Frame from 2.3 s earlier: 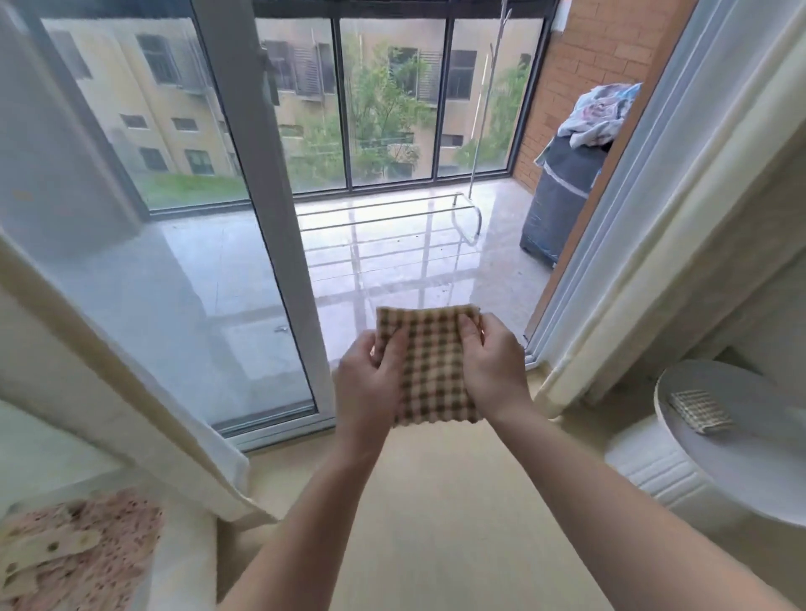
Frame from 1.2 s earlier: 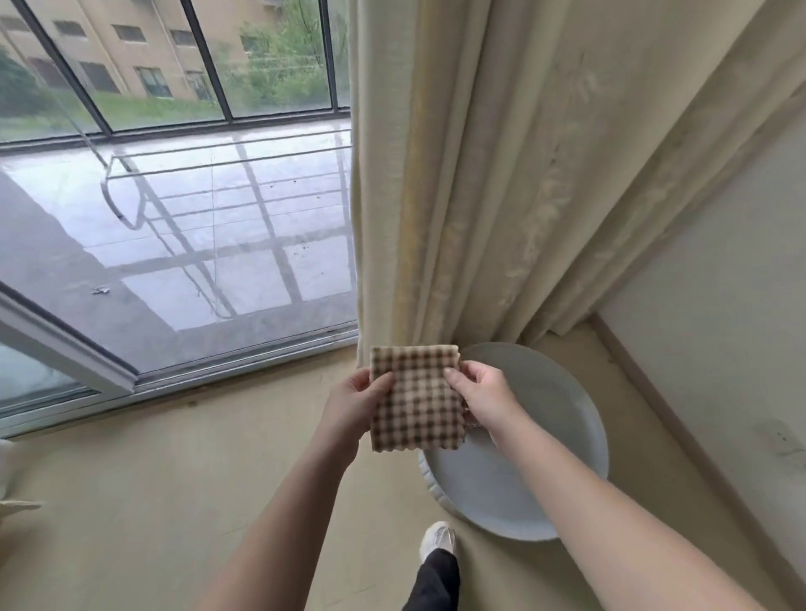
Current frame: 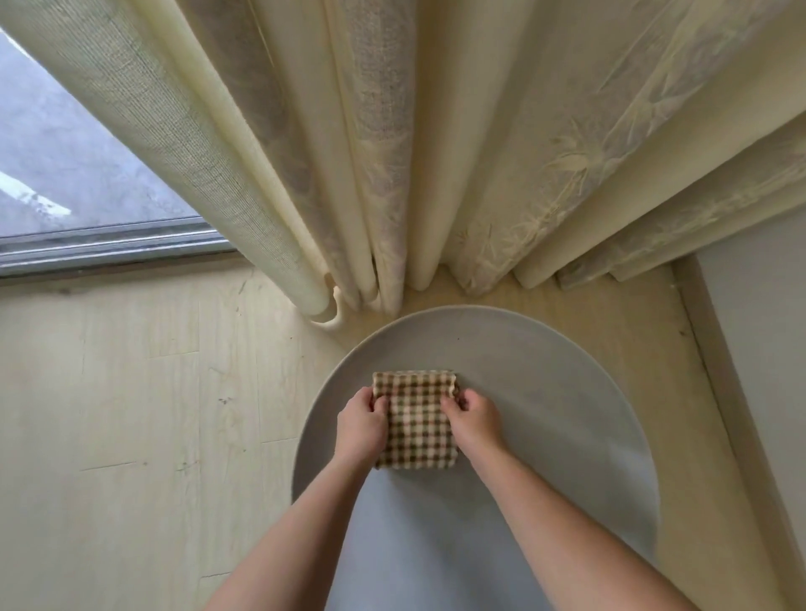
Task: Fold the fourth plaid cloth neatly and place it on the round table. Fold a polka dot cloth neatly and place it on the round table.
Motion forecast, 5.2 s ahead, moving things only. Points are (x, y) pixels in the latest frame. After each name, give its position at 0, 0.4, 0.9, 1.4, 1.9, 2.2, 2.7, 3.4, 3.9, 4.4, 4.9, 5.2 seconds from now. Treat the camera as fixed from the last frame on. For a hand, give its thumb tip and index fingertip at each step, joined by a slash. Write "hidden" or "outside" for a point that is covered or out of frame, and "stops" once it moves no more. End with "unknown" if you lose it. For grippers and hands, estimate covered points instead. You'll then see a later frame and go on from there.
brown plaid cloth: (416, 420) (419, 418) (429, 403) (429, 403) (429, 403) (429, 403) (429, 403) hidden hidden hidden hidden hidden
left hand: (379, 393)/(386, 399) (403, 448)/(403, 390) (368, 525)/(341, 433) unknown
right hand: (441, 400)/(447, 408) (443, 452)/(431, 391) (453, 514)/(438, 422) unknown

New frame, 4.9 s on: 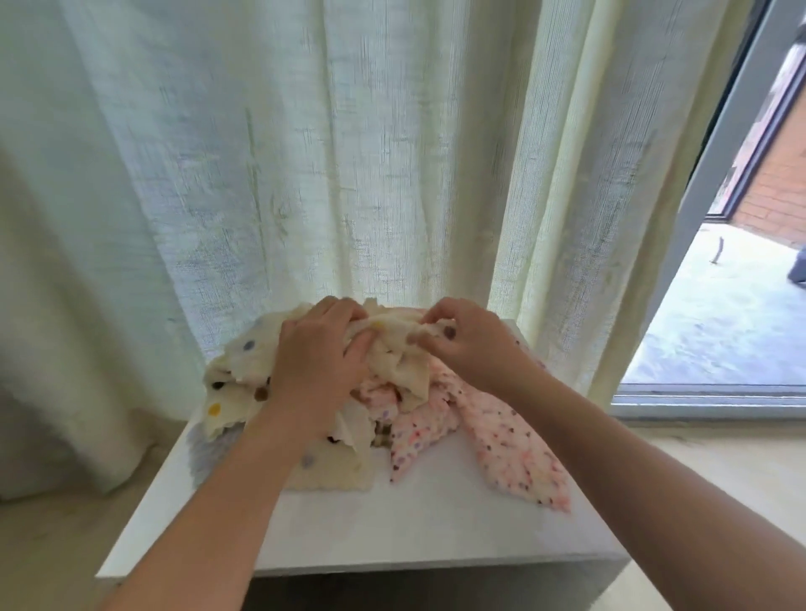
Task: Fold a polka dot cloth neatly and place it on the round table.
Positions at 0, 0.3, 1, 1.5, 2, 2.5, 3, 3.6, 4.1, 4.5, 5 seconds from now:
cream polka dot cloth: (397, 346) (381, 326) (427, 325) (407, 360) (499, 373) (442, 372) (429, 370) (421, 377) (465, 356) (456, 376) (474, 364)
left hand: (374, 326)/(366, 323) (357, 301)/(348, 286) (371, 295)/(375, 294) (354, 286)/(382, 299) (434, 354)/(424, 272) (357, 272)/(378, 304) (346, 289)/(328, 271) (376, 280)/(379, 289) (389, 321)/(384, 327) (427, 312)/(417, 320) (433, 328)/(431, 323)
right hand: (410, 333)/(419, 325) (406, 308)/(411, 305) (497, 321)/(496, 302) (449, 328)/(434, 322) (568, 281)/(509, 305) (530, 311)/(506, 305) (520, 316)/(535, 275) (471, 363)/(478, 302) (491, 295)/(475, 312) (496, 302)/(467, 296) (502, 298)/(484, 282)

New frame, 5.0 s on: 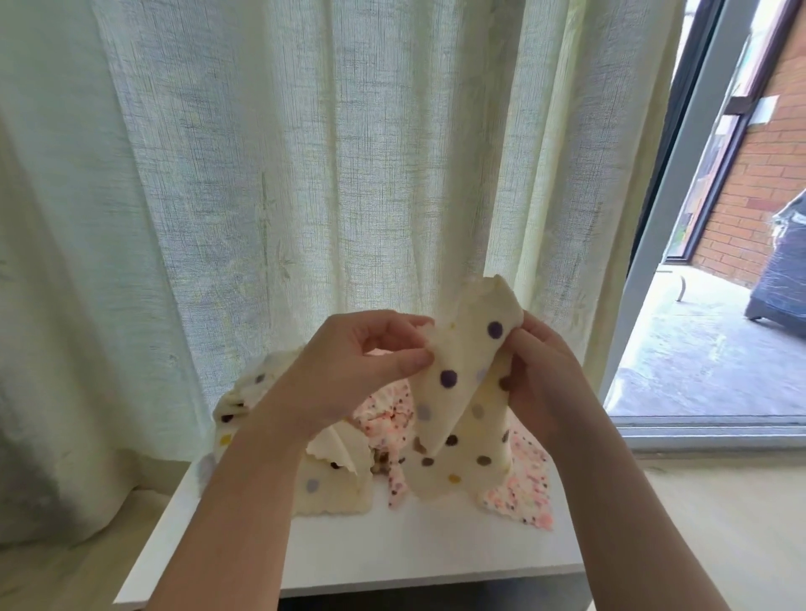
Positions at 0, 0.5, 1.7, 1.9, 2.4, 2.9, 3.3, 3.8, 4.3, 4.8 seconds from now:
cream polka dot cloth: (463, 391) (459, 405) (409, 452) (428, 438) (431, 416) (453, 412) (429, 400) (432, 422) (419, 385) (463, 424)
left hand: (430, 360)/(428, 355) (432, 365)/(430, 363) (437, 373)/(421, 370) (415, 355)/(401, 356) (397, 291)/(394, 305) (437, 338)/(456, 360) (376, 378)/(379, 390) (359, 444)/(351, 438) (313, 334)/(320, 366) (396, 399)/(403, 394)
right hand: (485, 335)/(470, 322) (475, 341)/(462, 330) (448, 389)/(452, 368) (462, 360)/(484, 343) (462, 335)/(505, 335) (485, 322)/(471, 327) (507, 352)/(491, 352) (507, 397)/(495, 382) (519, 347)/(508, 362) (495, 332)/(477, 338)

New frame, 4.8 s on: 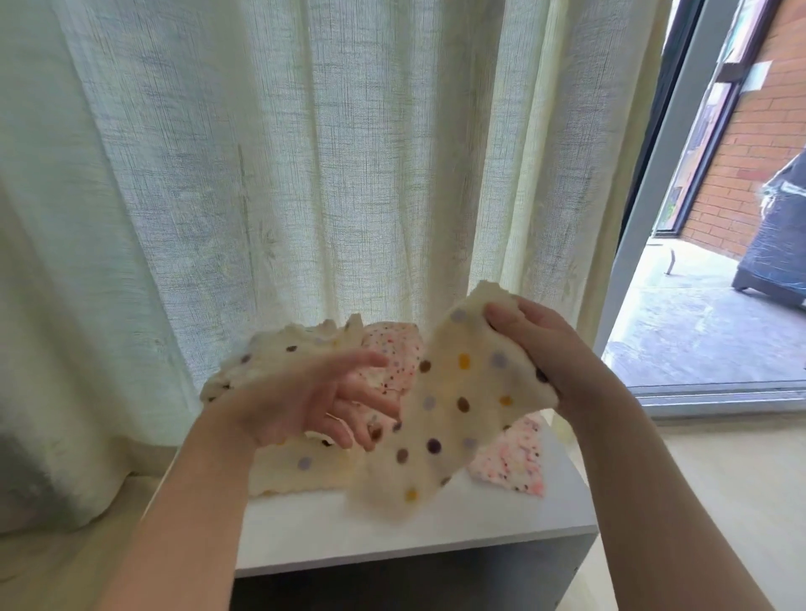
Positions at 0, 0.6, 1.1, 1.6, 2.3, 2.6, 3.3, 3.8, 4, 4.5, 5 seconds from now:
cream polka dot cloth: (453, 397) (401, 404) (402, 378) (424, 367) (400, 377) (394, 367) (411, 387) (420, 387) (420, 382) (419, 320) (479, 14)
left hand: (383, 373)/(393, 370) (395, 330)/(413, 344) (369, 318)/(387, 311) (374, 330)/(385, 351) (402, 362)/(396, 334) (392, 345)/(374, 324) (389, 364)/(380, 357) (407, 358)/(365, 361) (398, 352)/(366, 345) (393, 321)/(372, 311) outside/(451, 7)
right hand: (484, 303)/(466, 310) (489, 302)/(442, 343) (442, 329)/(426, 312) (482, 319)/(456, 324) (424, 346)/(417, 313) (434, 329)/(447, 320) (450, 344)/(443, 346) (465, 347)/(469, 351) (465, 343)/(470, 343) (453, 294)/(459, 293) outside/(481, 9)

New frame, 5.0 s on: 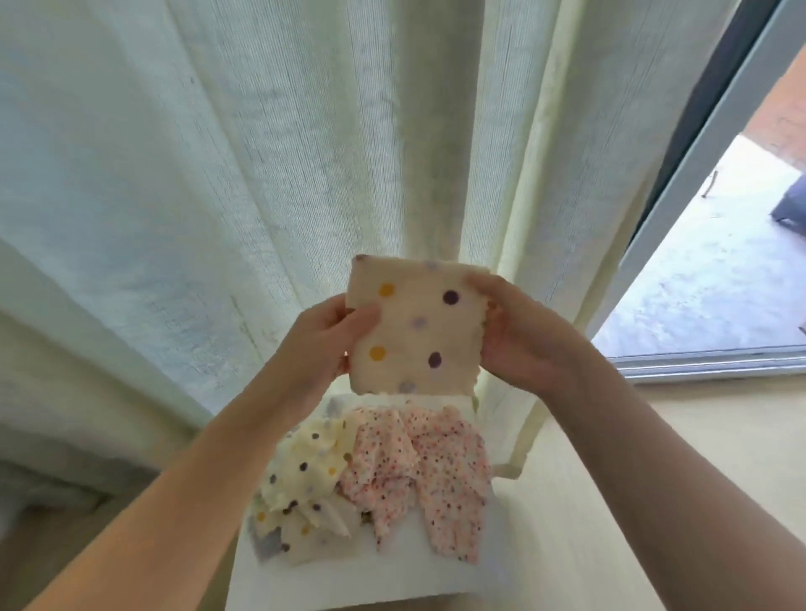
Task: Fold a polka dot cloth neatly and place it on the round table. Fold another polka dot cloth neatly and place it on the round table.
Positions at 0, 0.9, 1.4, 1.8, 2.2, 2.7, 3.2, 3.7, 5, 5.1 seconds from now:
cream polka dot cloth: (417, 326) outside outside outside outside outside outside outside outside outside
left hand: (377, 310)/(393, 311) outside outside outside outside outside outside outside unknown
right hand: (456, 283)/(426, 282) outside outside outside outside outside outside outside unknown

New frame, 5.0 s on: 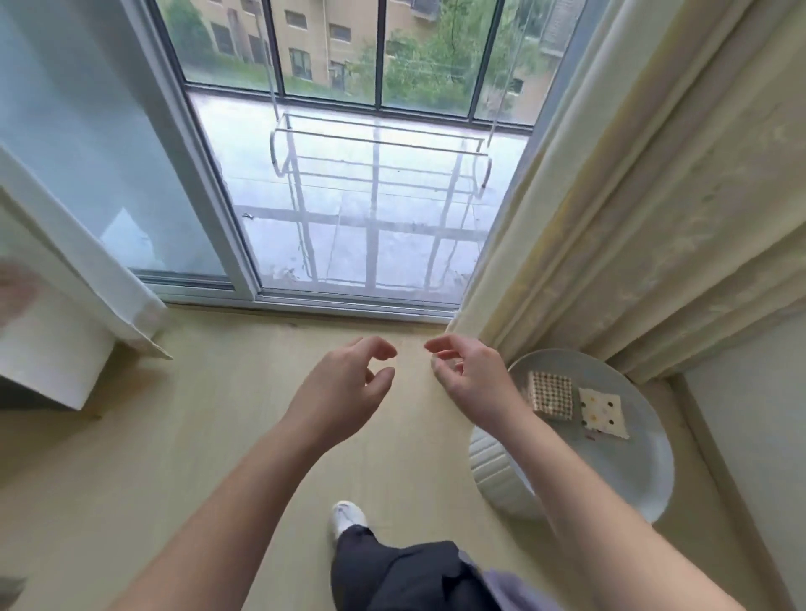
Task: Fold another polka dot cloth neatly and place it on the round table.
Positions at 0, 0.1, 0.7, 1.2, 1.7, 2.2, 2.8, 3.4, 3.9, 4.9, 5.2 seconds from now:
left hand: (392, 365)/(397, 353) (315, 353)/(324, 341) outside outside outside outside outside outside outside outside outside
right hand: (433, 361)/(423, 350) (368, 347)/(358, 339) outside outside outside outside outside outside outside outside outside

